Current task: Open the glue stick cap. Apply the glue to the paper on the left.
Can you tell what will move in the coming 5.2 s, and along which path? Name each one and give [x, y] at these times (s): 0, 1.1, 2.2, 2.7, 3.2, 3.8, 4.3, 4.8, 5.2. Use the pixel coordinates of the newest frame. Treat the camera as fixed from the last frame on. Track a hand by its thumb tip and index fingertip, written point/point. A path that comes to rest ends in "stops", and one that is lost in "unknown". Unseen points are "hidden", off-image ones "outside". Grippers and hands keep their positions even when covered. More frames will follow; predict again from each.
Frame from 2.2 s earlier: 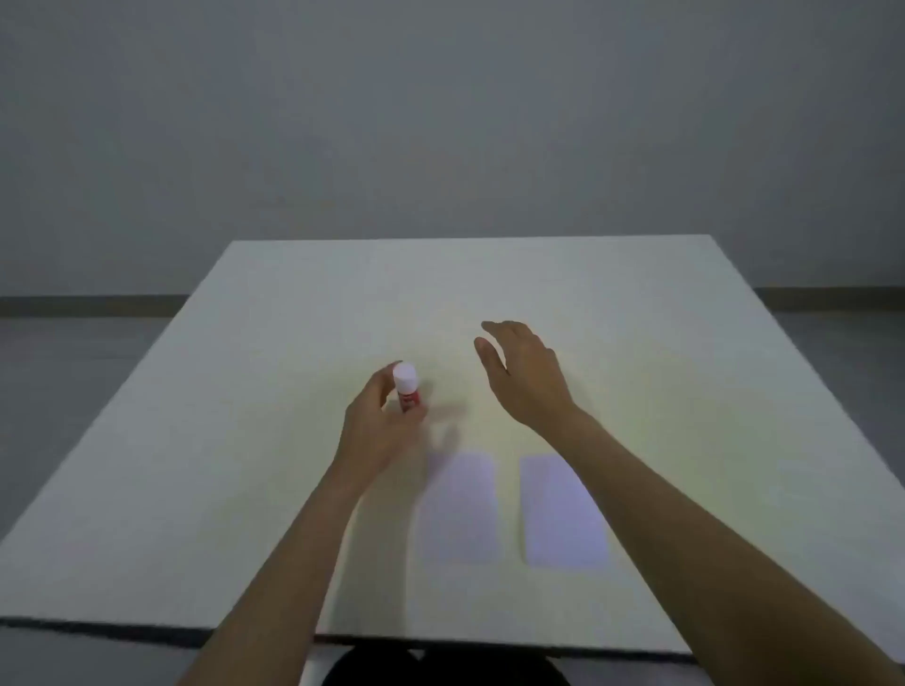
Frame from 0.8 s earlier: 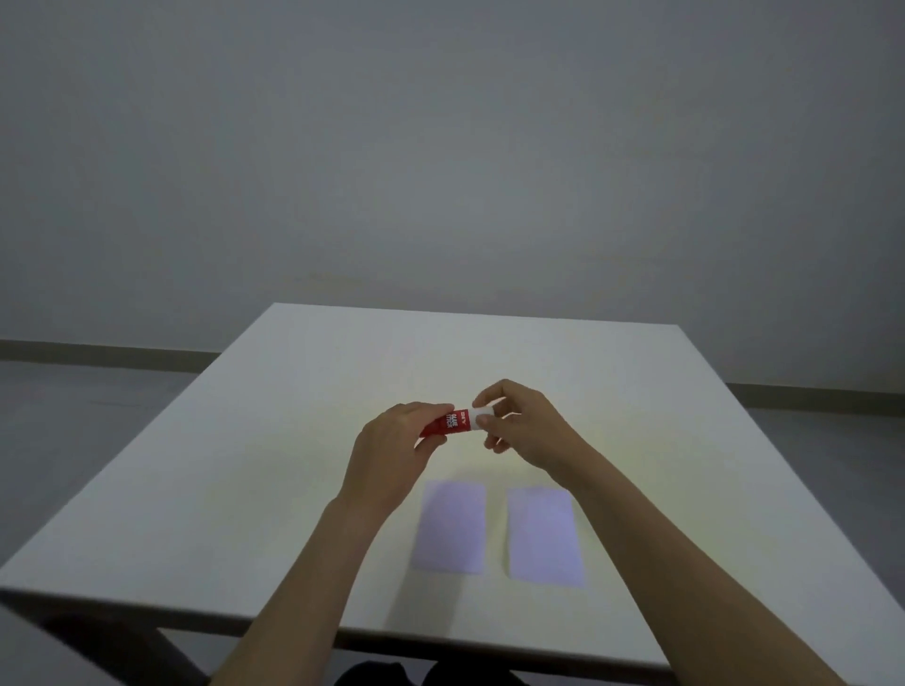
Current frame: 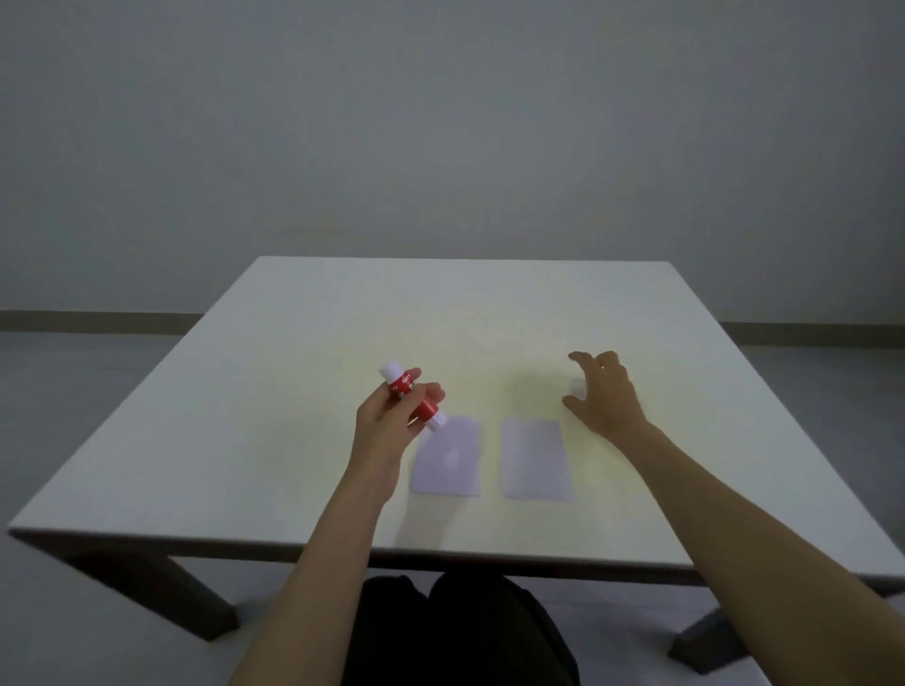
red and white glue stick: [414, 397] [454, 386] [461, 387] [467, 415] [450, 452] [464, 424] [481, 450] [448, 457] [439, 452]
left hand: [419, 387]/[423, 375] [459, 373]/[473, 374] [466, 373]/[484, 372] [439, 475]/[430, 398] [435, 488]/[433, 411] stops
right hand: [570, 395]/[575, 360] [478, 383]/[495, 428] [474, 372]/[462, 418] [476, 406]/[470, 409] [454, 441]/[450, 435] [471, 418]/[470, 416] [487, 440]/[479, 434] [449, 441]/[442, 439] [444, 439]/[439, 434]

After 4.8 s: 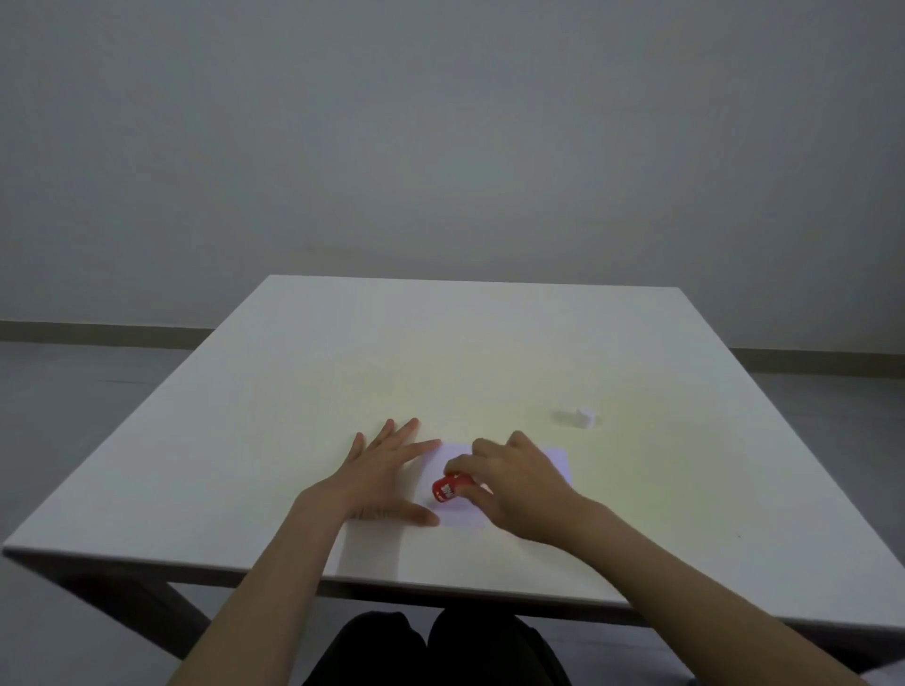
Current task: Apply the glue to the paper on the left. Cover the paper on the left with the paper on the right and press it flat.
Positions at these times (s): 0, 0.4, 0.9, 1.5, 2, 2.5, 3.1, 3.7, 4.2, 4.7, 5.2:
red and white glue stick: [451, 487] [442, 481] [470, 487] [498, 443] [492, 441] [466, 412] [392, 383] [392, 393] stops
pale lavender paper sheet: [455, 481] [455, 481] [455, 481] [455, 481] [455, 481] [455, 481] [455, 481] [444, 477] [443, 476] [518, 409] [546, 426]
left hand: [436, 519]/[435, 436] [437, 519]/[436, 437] [438, 519]/[437, 436] [438, 512]/[440, 433] [432, 471]/[433, 443] [471, 397]/[474, 398] [394, 380]/[397, 402] [393, 389]/[395, 408] [384, 376]/[336, 360] [496, 428]/[503, 436] [509, 431]/[509, 439]
right hand: [453, 470]/[446, 466] [447, 467]/[442, 461] [474, 470]/[463, 462] [504, 441]/[479, 457] [495, 442]/[468, 452] [479, 415]/[448, 428] [441, 535]/[445, 517] [434, 564]/[452, 554] [455, 536]/[444, 551] [561, 419]/[552, 424] [577, 461]/[571, 457]

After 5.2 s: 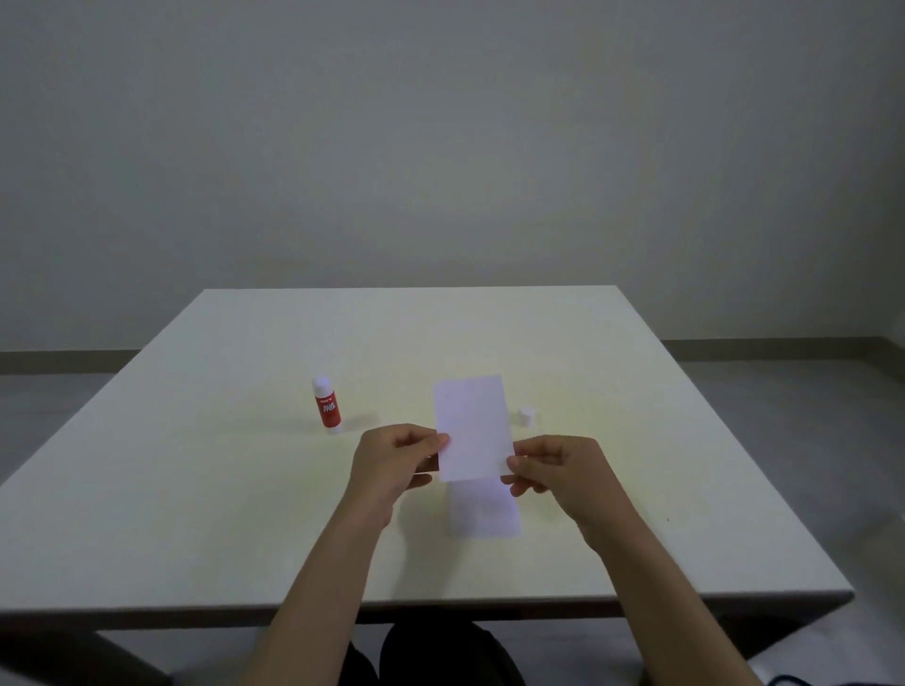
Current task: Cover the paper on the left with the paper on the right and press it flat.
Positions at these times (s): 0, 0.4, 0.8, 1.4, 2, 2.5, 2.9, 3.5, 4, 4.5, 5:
pale lavender paper sheet: [474, 429] [478, 473] [482, 481] [482, 489] [478, 494] [413, 493] stops
left hand: [445, 436]/[444, 444] [455, 478]/[447, 486] [457, 486]/[451, 495] [460, 493]/[448, 498] [470, 519]/[470, 458] [404, 521]/[414, 451] [405, 529]/[411, 445] stops
right hand: [510, 461]/[504, 458] [510, 500]/[521, 511] [518, 512]/[531, 518] [524, 518]/[531, 514] [516, 516]/[528, 515] [429, 529]/[422, 507] [438, 493]/[428, 458] [404, 551]/[391, 531] [436, 582]/[407, 549] [468, 573]/[434, 540] [406, 544]/[377, 507]

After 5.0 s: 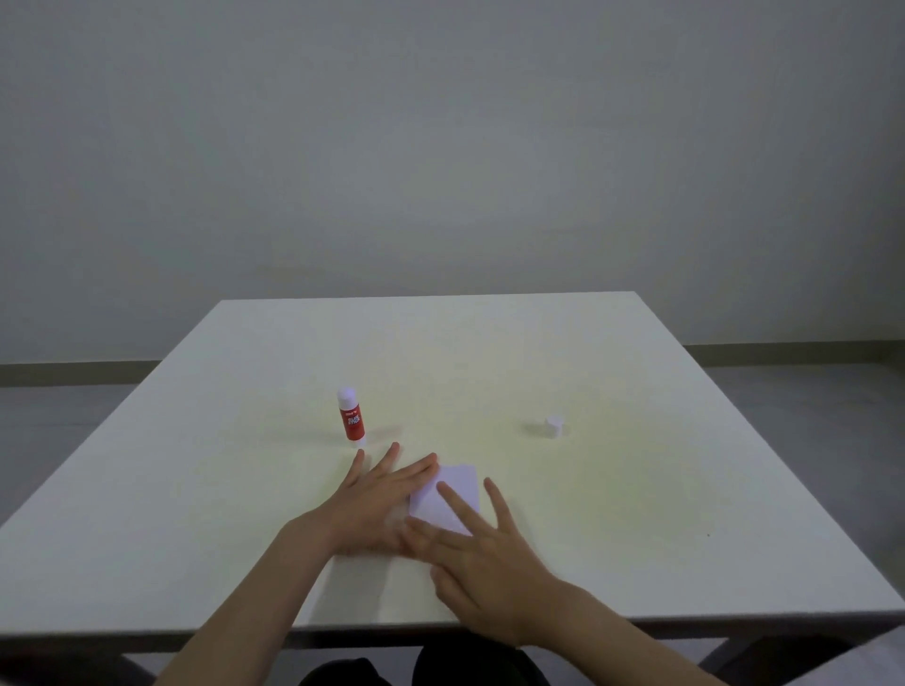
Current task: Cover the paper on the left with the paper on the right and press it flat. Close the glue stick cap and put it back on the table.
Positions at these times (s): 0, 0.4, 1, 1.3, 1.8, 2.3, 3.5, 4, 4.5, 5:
red and white glue stick: [352, 417] [352, 417] [352, 417] [352, 417] [352, 417] [350, 417] [444, 412] [438, 422] [427, 445] [403, 449]
small white glue cap: [554, 426] [554, 426] [554, 426] [554, 426] [554, 426] [554, 426] [554, 426] [554, 426] [554, 426] [535, 431]
left hand: [435, 547]/[438, 454] [434, 550]/[437, 455] [434, 553]/[437, 456] [438, 553]/[437, 454] [337, 429]/[316, 407] [367, 416]/[352, 411] [461, 404]/[461, 399] [448, 411]/[450, 403] [433, 428]/[431, 435] [419, 449]/[417, 427]
right hand: [440, 563]/[407, 523] [458, 584]/[433, 545] [480, 526]/[456, 481] [448, 531]/[419, 496] [438, 540]/[420, 518] [432, 555]/[419, 530] [439, 442]/[461, 445] [452, 442]/[437, 466] [439, 473]/[465, 434] [516, 434]/[507, 417]

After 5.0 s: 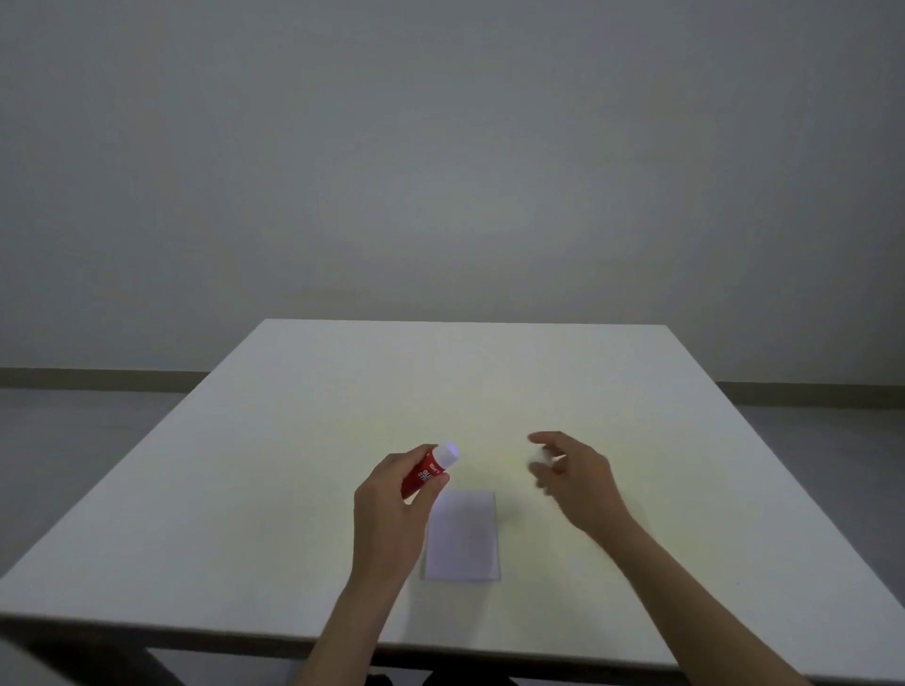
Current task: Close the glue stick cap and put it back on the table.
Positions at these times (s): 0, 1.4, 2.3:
red and white glue stick: [427, 471] [452, 495] [399, 444]
small white glue cap: [557, 461] [468, 479] [394, 423]
left hand: [442, 471]/[442, 450] [469, 496]/[467, 483] [405, 439]/[393, 440]
right hand: [539, 463]/[530, 446] [464, 459]/[502, 489] [518, 491]/[509, 519]

